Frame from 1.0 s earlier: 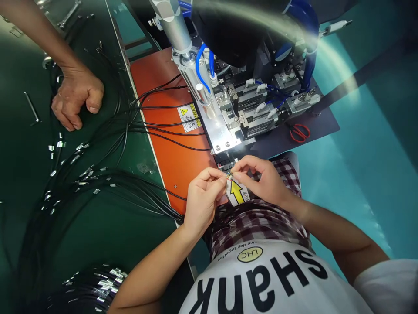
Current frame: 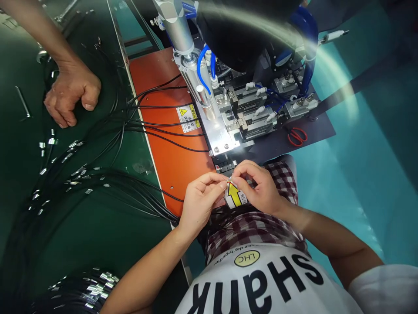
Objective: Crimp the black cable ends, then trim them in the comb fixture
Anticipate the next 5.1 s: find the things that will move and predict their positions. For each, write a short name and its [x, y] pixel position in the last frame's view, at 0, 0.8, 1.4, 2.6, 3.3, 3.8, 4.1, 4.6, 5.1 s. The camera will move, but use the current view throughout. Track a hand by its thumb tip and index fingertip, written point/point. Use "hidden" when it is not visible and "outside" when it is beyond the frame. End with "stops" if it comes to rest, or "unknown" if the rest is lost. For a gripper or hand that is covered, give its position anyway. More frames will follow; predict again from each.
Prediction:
black cable with metal connector: [158, 188] [157, 189] [158, 188] [160, 188] [157, 188] [158, 168] [159, 164] stops
left hand: [228, 183]/[227, 184] [229, 183]/[226, 186] [229, 183]/[227, 186] [228, 181]/[226, 184] [229, 182]/[228, 185] [221, 172]/[228, 165] stops
right hand: [236, 178]/[236, 184] [236, 176]/[236, 180] [232, 181]/[232, 182] [237, 178]/[232, 179] [232, 178]/[233, 184] [236, 158]/[237, 162] stops

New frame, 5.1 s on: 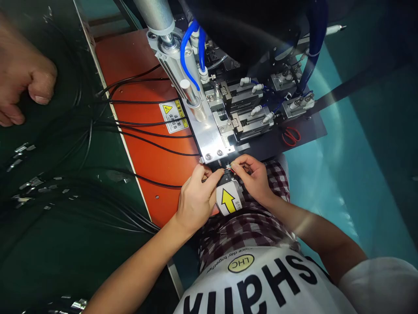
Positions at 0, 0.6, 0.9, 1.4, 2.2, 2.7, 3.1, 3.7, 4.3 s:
black cable with metal connector: [140, 177] [140, 178] [140, 179] [141, 176] [138, 178] [143, 180] [150, 180] [145, 181] [154, 181]

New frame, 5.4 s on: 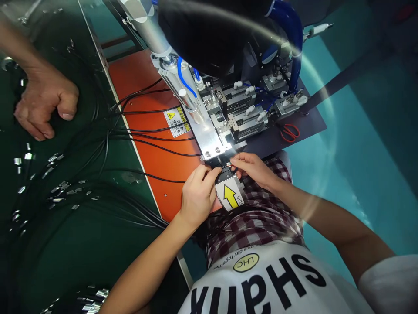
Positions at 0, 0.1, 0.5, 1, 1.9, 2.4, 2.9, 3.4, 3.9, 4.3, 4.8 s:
black cable with metal connector: [148, 174] [148, 176] [147, 176] [137, 156] stops
black cable with metal connector: hidden hidden hidden hidden [111, 222] [95, 241] [125, 196] [131, 196] [133, 198] stops
left hand: [214, 178]/[221, 170] [214, 178]/[221, 170] [213, 180]/[220, 171] [196, 200]/[203, 179] [159, 242]/[166, 247] [190, 261]/[184, 265] [210, 204]/[214, 202] [220, 196]/[225, 188] [220, 193]/[220, 189] stops
right hand: [230, 160]/[233, 166] [230, 160]/[233, 167] [229, 161]/[234, 170] [234, 160]/[234, 168] [265, 169]/[261, 166] [260, 179]/[256, 178] [220, 198]/[218, 196] [236, 187]/[231, 185] [232, 189]/[232, 186] [228, 187]/[228, 187] [230, 189]/[227, 187]

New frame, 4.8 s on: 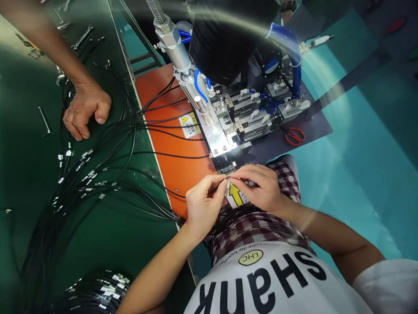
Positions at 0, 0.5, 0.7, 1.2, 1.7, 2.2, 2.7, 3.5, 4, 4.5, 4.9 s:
left hand: [227, 185]/[226, 180] [226, 183]/[226, 179] [228, 183]/[227, 178] [227, 174]/[227, 174] [229, 178]/[227, 178] [228, 175]/[227, 177] [229, 176]/[228, 176] [232, 182]/[231, 183] [226, 176]/[224, 177] stops
right hand: [235, 181]/[232, 178] [234, 178]/[236, 177] [230, 181]/[231, 181] [231, 176]/[234, 179] [237, 171]/[236, 172] [233, 178]/[235, 180] [233, 179]/[236, 176] [237, 173]/[236, 176] [231, 182]/[231, 184] [231, 177]/[229, 178] [230, 178]/[230, 178]

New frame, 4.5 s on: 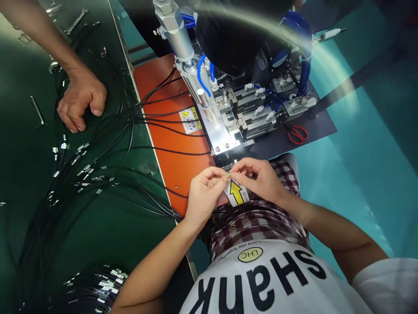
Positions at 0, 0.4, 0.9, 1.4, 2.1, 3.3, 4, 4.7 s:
black cable with metal connector: [159, 183] [162, 184] [163, 185] [162, 185] [165, 163] [171, 162] [171, 164] [169, 165]
left hand: [229, 175]/[226, 178] [230, 176]/[227, 179] [229, 176]/[226, 179] [231, 177]/[229, 179] [225, 169]/[232, 162] stops
right hand: [233, 176]/[232, 177] [232, 177]/[232, 177] [232, 177]/[232, 179] [235, 174]/[234, 178] [238, 157]/[239, 161] stops

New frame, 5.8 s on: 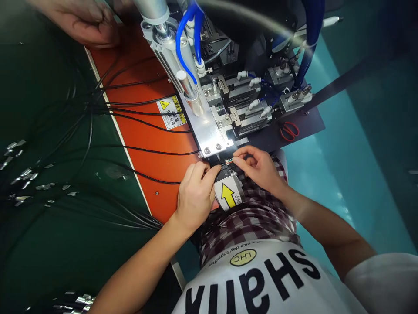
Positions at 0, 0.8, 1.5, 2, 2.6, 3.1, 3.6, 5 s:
black cable with metal connector: [139, 174] [123, 139] stops
black cable with metal connector: hidden hidden hidden [91, 234] outside [124, 215] [139, 214] [140, 210]
left hand: [212, 176]/[220, 167] [201, 195]/[205, 175] [176, 198]/[186, 182] [139, 248]/[151, 244] outside/[118, 294] [184, 213]/[188, 207] [229, 192]/[229, 194] [231, 188]/[228, 185]
right hand: [233, 160]/[235, 160] [228, 160]/[236, 165] [264, 166]/[259, 165] [270, 171]/[264, 169] [268, 177]/[261, 178] [237, 202]/[230, 198] [250, 189]/[240, 177] [237, 187]/[238, 192]

